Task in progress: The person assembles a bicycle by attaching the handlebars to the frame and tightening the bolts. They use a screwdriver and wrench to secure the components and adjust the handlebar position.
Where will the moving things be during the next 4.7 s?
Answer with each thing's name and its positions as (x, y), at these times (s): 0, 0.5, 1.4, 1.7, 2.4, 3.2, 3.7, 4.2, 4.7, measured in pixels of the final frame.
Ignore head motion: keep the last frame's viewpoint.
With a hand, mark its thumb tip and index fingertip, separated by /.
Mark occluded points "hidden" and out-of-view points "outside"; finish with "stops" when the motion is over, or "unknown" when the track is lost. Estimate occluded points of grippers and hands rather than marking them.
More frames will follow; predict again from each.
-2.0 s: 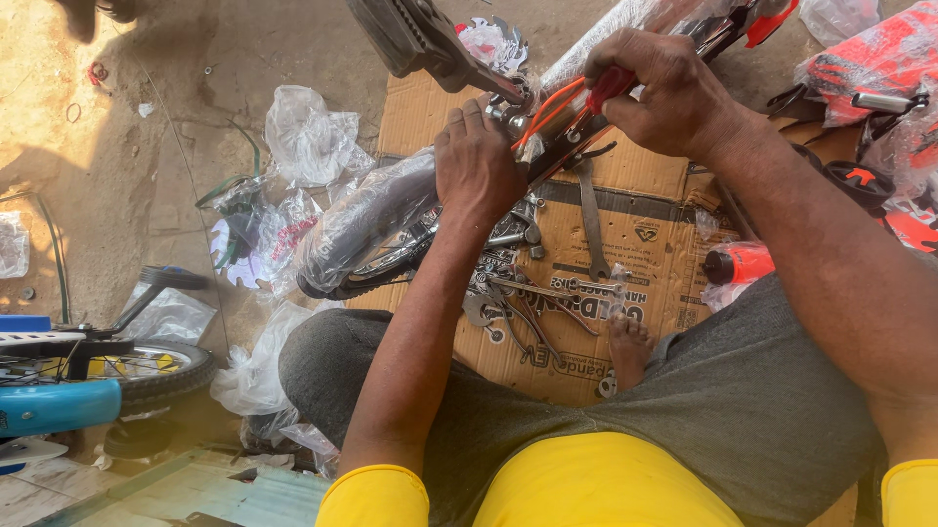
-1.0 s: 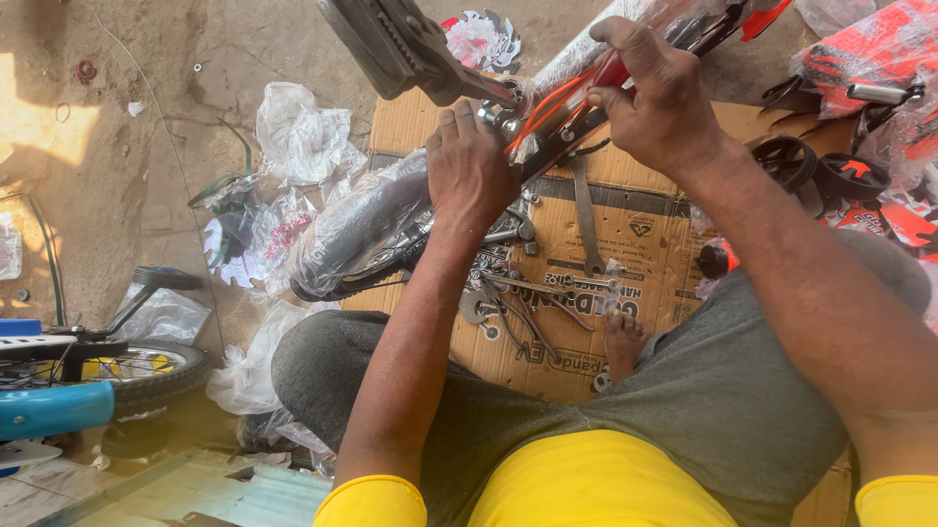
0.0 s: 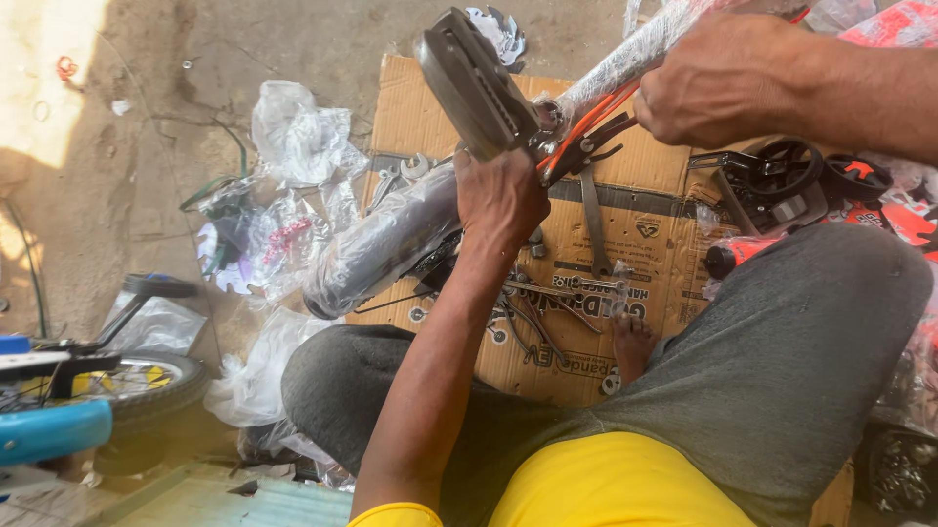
orange plastic-wrapped bicycle: (572, 114) (574, 105) (570, 109) (549, 128) (522, 67) (523, 69) (531, 55) (507, 61) (525, 59)
red-handled screwdriver: (639, 105) (639, 90) (621, 118) (615, 127) (624, 210) stops
pipe wrench: (487, 95) (487, 95) (487, 95) (487, 95) (487, 95) (378, 19) outside outside hidden
left hand: (518, 174)/(519, 164) (518, 173)/(519, 162) (519, 172)/(520, 135) (506, 165)/(510, 137) (474, 123)/(446, 96) outside outside outside outside
right hand: (665, 108)/(688, 87) (636, 95)/(671, 82) (625, 100)/(642, 95) (600, 125)/(624, 131) (510, 111)/(507, 49) (494, 117)/(500, 66) (481, 100)/(496, 60) (464, 101)/(492, 68) (493, 99)/(508, 73)

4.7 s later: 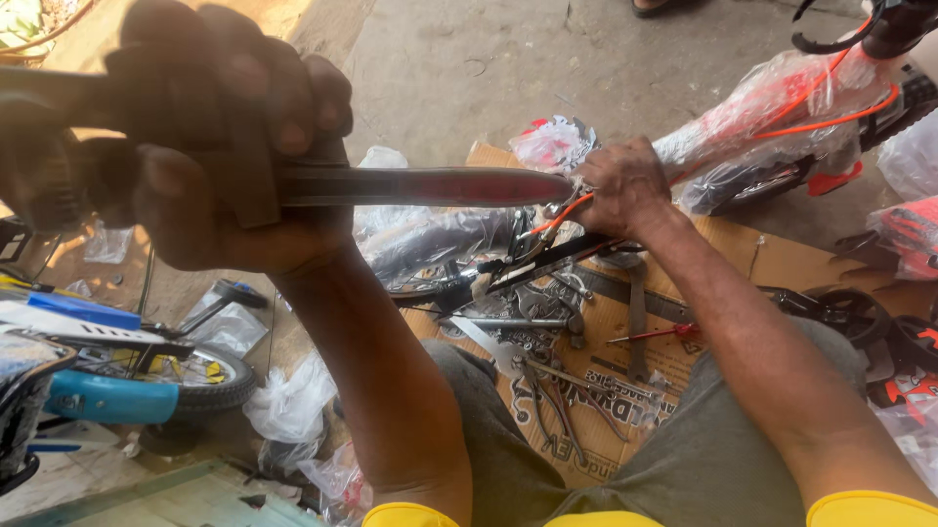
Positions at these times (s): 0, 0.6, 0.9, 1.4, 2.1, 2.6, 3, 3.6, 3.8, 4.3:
pipe wrench: (293, 179) (573, 317) (581, 361) (644, 402) stops
seat clamp bolt with lever: hidden hidden hidden (561, 202) (538, 206) (548, 205) (545, 207) (548, 205) (551, 217) (550, 207)
left hand: (229, 161)/(238, 81) (612, 303)/(560, 284) (593, 303)/(581, 297) (531, 188)/(530, 180) (506, 188)/(525, 182) (522, 183)/(530, 180) stops
right hand: (566, 206)/(583, 187) (560, 207)/(579, 187) (558, 204)/(574, 187) (578, 212)/(585, 205) (543, 209)/(550, 217) (541, 215)/(553, 216) (543, 214)/(556, 215) (541, 211)/(559, 226) (543, 218)/(561, 215) (547, 213)/(562, 210)

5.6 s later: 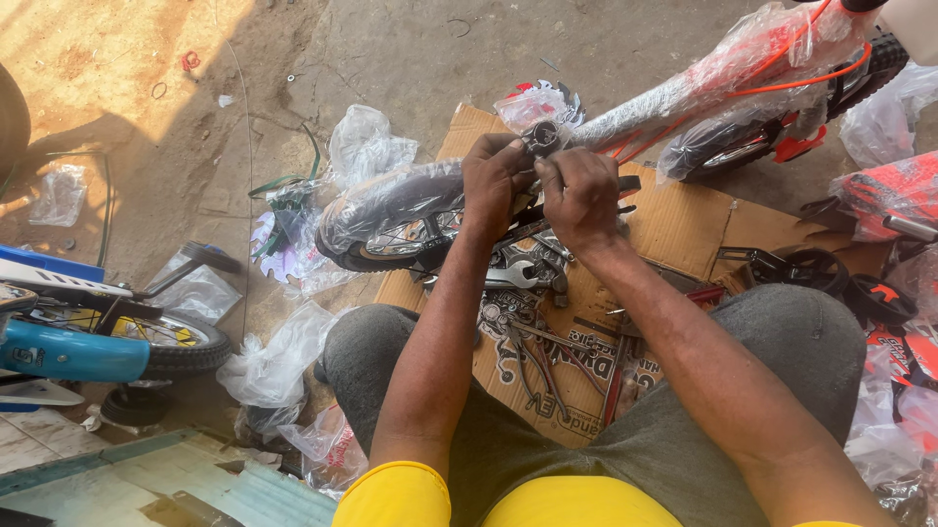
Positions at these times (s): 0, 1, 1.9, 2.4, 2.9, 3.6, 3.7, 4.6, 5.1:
seat clamp bolt with lever: (539, 161) (545, 159) (549, 161) (547, 160) (550, 164) (543, 171) (544, 171) (542, 165) (526, 188)
left hand: (516, 141)/(519, 141) (526, 136)/(521, 141) (526, 138)/(526, 139) (529, 137)/(540, 144) (528, 136)/(537, 143) (527, 135)/(535, 136) (524, 138)/(532, 137) stops
right hand: (541, 163)/(549, 165) (542, 169)/(553, 167) (541, 174)/(561, 167) (542, 173)/(553, 163) (546, 174)/(555, 180) (565, 169)/(547, 181) (560, 169)/(555, 175) (555, 165)/(557, 170) (537, 186)/(539, 179)

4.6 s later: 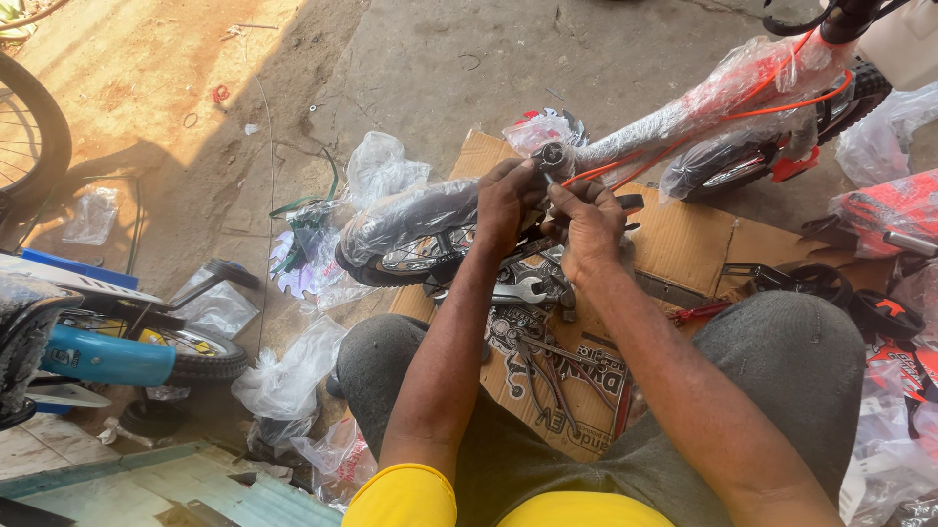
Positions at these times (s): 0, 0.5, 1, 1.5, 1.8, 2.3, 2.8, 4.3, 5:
orange plastic-wrapped bicycle: (589, 158) (590, 159) (592, 166) (593, 167) (592, 169) (593, 176) (602, 184) (639, 165) (639, 165)
seat clamp bolt with lever: (551, 183) (535, 205) (536, 218) (532, 218) (534, 223) (615, 132) (606, 146) (620, 124) (612, 137)
left hand: (527, 162)/(539, 164) (529, 166)/(538, 163) (534, 169)/(540, 170) (528, 167)/(533, 163) (526, 169)/(533, 165) (535, 182)/(536, 175) (528, 188)/(538, 177) (600, 152)/(578, 150) (549, 119)/(551, 123)
right hand: (563, 183)/(565, 188) (546, 203)/(548, 197) (532, 221)/(530, 211) (529, 225)/(527, 215) (531, 230)/(534, 226) (612, 156)/(620, 119) (599, 156)/(611, 132) (620, 124)/(627, 115) (618, 128)/(611, 124)

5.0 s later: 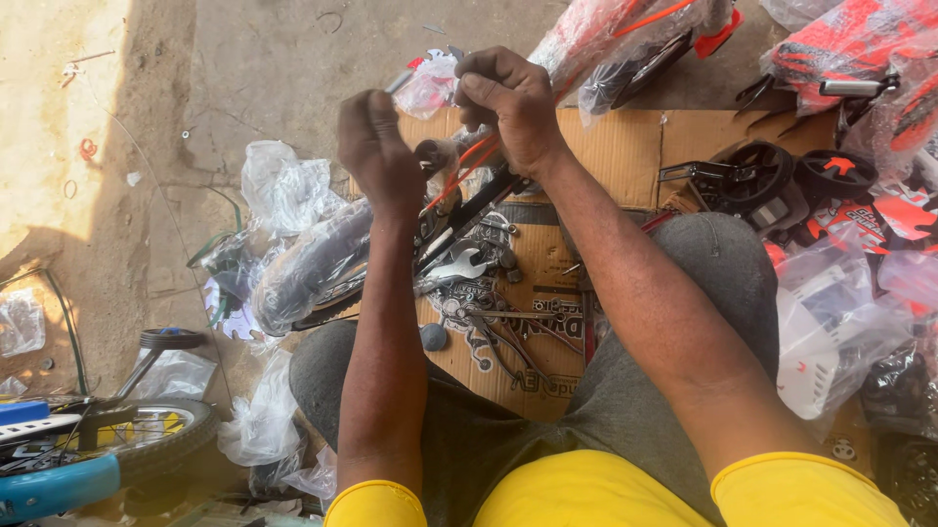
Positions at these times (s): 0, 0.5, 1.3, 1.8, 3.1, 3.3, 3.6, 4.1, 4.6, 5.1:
orange plastic-wrapped bicycle: (472, 143) (472, 143) (464, 142) (464, 137) (446, 140) (459, 133) (456, 129) (454, 130) (452, 125) (444, 127)
seat clamp bolt with lever: (466, 91) (449, 93) (479, 82) (498, 241) hidden hidden hidden hidden hidden hidden
metal-handled hammer: hidden hidden hidden (425, 291) (465, 282) (469, 289) (478, 297) (560, 276) (513, 200) (426, 23)
left hand: (385, 94)/(392, 97) (439, 93)/(433, 77) (408, 203)/(366, 185) (402, 236)/(355, 218) (396, 224)/(365, 211) (396, 223)/(365, 211) (402, 227)/(361, 210) (397, 222)/(364, 205) (393, 219)/(365, 202) (388, 220)/(370, 208)
right hand: (468, 79)/(461, 76) (464, 77)/(456, 97) (490, 47)/(487, 71) (486, 263)/(485, 271) (418, 310)/(434, 294) (427, 315)/(440, 295) (449, 308)/(464, 303) (553, 267)/(555, 264) (592, 242)/(603, 216) (508, 36)/(550, 9)

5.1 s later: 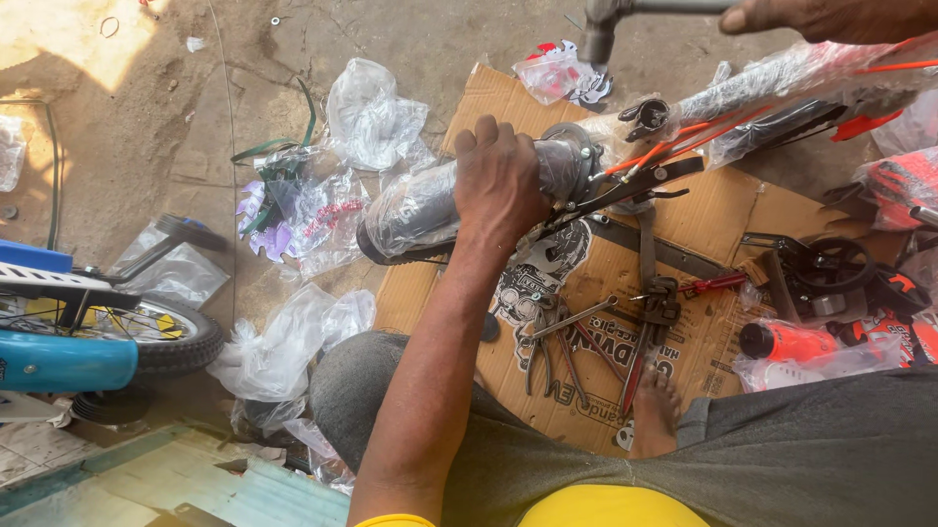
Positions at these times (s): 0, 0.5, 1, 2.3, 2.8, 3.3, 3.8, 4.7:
orange plastic-wrapped bicycle: (680, 114) (679, 122) (680, 126) (670, 131) (705, 142) (702, 137) (658, 140) (648, 142)
seat clamp bolt with lever: hidden hidden hidden (669, 121) (661, 143) (653, 166) (645, 187) (634, 191)
metal-handled hammer: (674, 7) outside outside (596, 305) stops
left hand: (528, 187)/(518, 168) (525, 193)/(517, 178) (527, 193)/(520, 177) (564, 189)/(531, 149) (751, 194)/(731, 159) (717, 134)/(715, 130) (631, 76)/(667, 86) (632, 87)/(627, 77)
right hand: (733, 54)/(776, 45) (729, 59)/(757, 46) (716, 65)/(731, 46) (651, 135)/(656, 125) (652, 152)/(662, 125) (707, 141)/(668, 130) (674, 152)/(673, 140) (663, 159)/(657, 148)

